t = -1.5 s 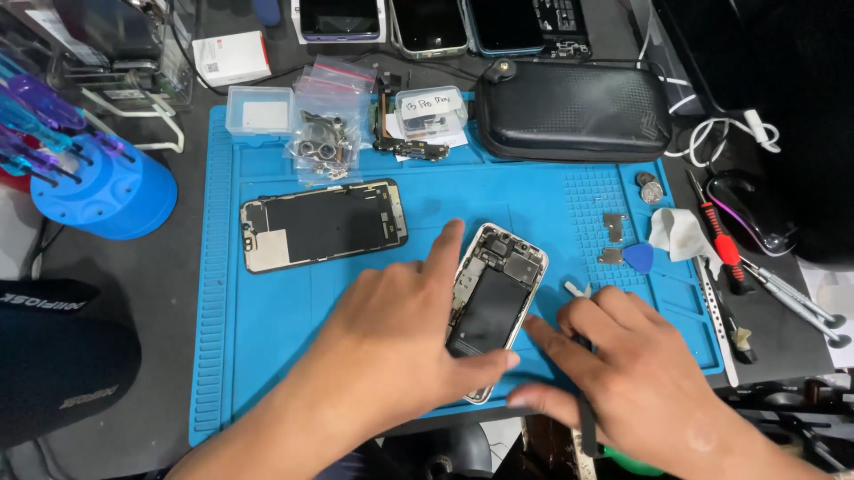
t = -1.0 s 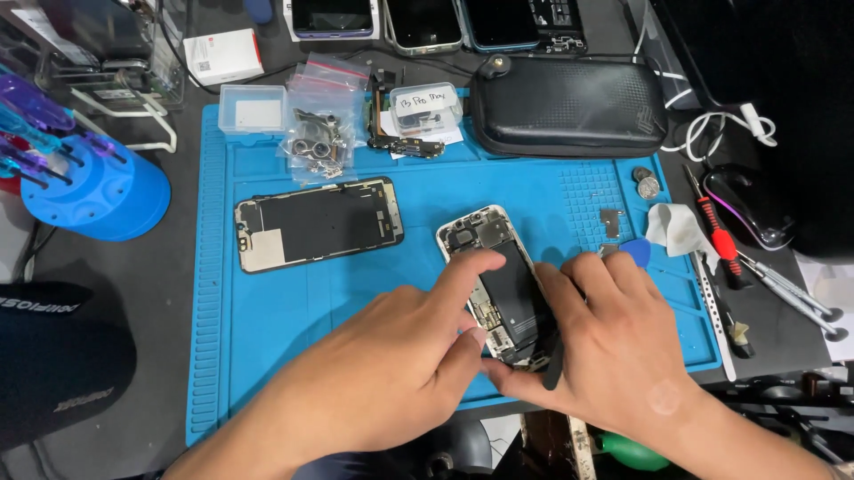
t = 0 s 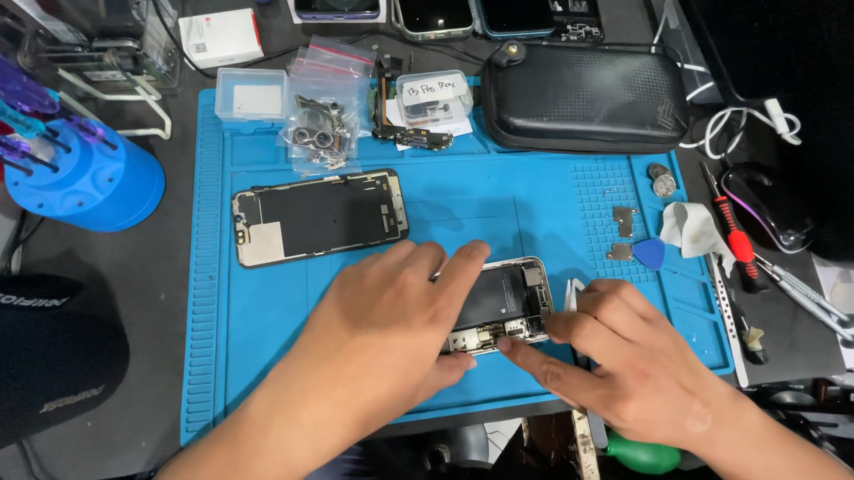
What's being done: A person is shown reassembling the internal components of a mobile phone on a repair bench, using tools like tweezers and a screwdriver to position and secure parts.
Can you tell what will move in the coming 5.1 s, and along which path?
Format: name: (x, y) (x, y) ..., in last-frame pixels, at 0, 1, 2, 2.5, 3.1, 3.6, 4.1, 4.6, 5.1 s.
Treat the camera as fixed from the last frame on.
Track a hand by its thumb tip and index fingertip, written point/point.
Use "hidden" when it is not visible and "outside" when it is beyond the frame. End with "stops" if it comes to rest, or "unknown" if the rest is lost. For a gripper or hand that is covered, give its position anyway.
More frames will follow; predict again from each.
black tweezers: (582, 363) (570, 374) (575, 372) (578, 374) (575, 378) (570, 376) (569, 380) (569, 381) (578, 379)
right hand: (542, 358)/(506, 338) (530, 358)/(497, 334) (538, 362)/(505, 342) (540, 363)/(507, 340) (535, 365)/(498, 343) (524, 363)/(490, 336) (535, 368)/(495, 341) (518, 366)/(486, 347) (543, 355)/(500, 350)

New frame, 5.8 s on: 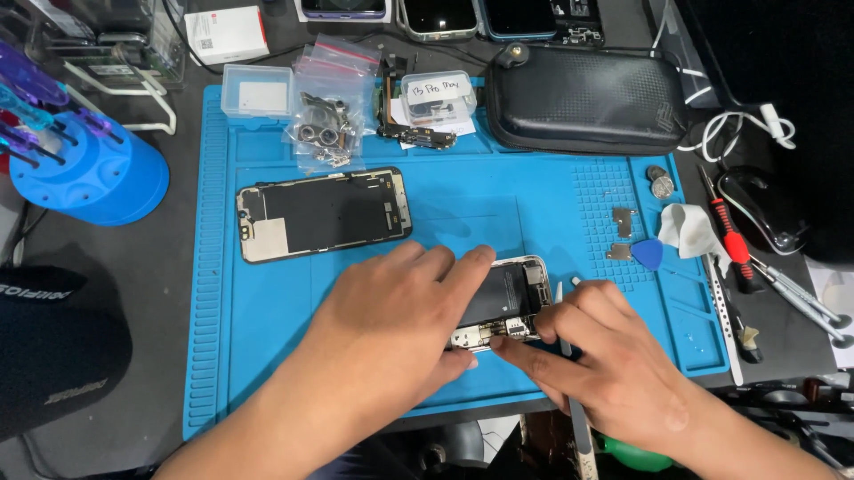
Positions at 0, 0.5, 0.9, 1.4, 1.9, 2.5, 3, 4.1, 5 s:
right hand: (534, 350)/(495, 343) (528, 349)/(492, 341) (526, 353)/(500, 340) (532, 349)/(488, 340) (522, 351)/(503, 321) (517, 354)/(503, 322) (516, 351)/(506, 322) (508, 354)/(508, 324) (519, 354)/(502, 327)

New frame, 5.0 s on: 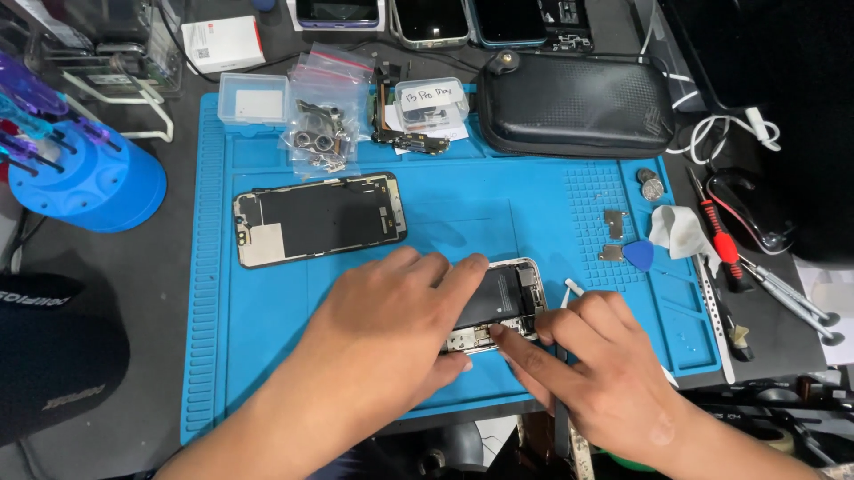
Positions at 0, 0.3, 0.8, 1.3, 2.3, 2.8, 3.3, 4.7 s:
opened white phone chassis: (463, 313) (470, 316) (539, 266) (545, 229) (467, 317) stops
detached phone screen panel: (319, 219) (319, 219) (319, 219) (319, 219) (322, 214) (326, 226) (354, 222) (481, 246)
black tweezers: (560, 373) (591, 350) (659, 307) (655, 344) hidden hidden hidden hidden
left hand: (458, 367)/(474, 266) (439, 348)/(481, 284) (487, 295)/(543, 236) (503, 242)/(482, 280) (350, 259)/(326, 167) (355, 264)/(326, 183) (393, 260)/(354, 183) (410, 267)/(465, 253)
right hand: (513, 354)/(496, 328) (513, 371)/(530, 294) (603, 277)/(598, 284) (610, 311)/(593, 306) (662, 295)/(657, 258) (600, 309)/(589, 280) (586, 330)/(586, 290) (557, 268)/(570, 210)

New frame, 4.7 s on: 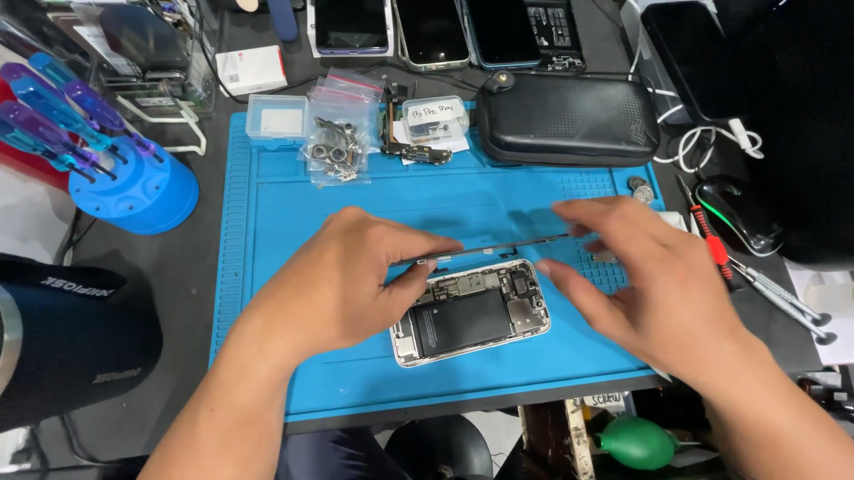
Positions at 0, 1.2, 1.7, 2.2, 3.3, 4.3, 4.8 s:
detached phone screen panel: (480, 249) (481, 269) (484, 274) stops
left hand: (414, 267)/(465, 255) (428, 299)/(469, 296) (428, 309)/(473, 281) (426, 308)/(474, 276) (425, 311)/(476, 285) (417, 314)/(482, 276) (415, 315)/(483, 276)
right hand: (550, 268)/(560, 214) (517, 347)/(524, 280) (512, 355)/(521, 282) (512, 356)/(520, 281) (503, 354)/(520, 290) (506, 361)/(523, 289) (509, 363)/(525, 291)

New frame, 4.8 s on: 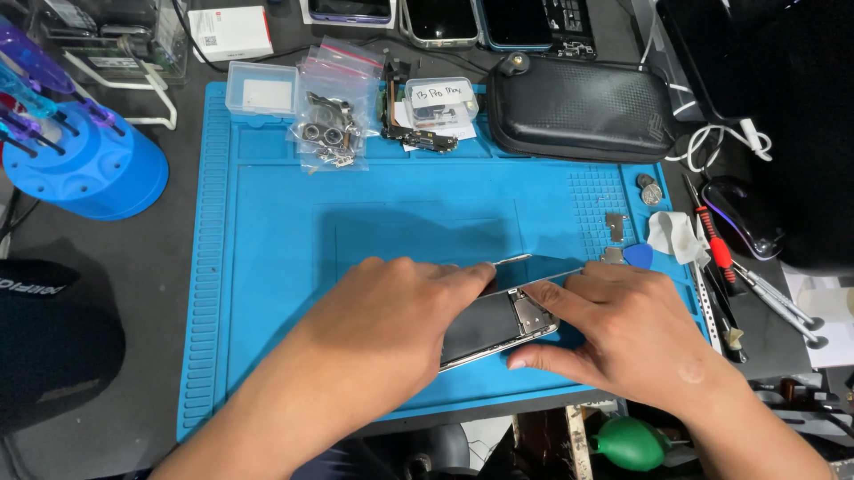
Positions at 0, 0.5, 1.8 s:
right hand: (514, 366)/(532, 290) (514, 366)/(531, 292) (497, 361)/(528, 293)

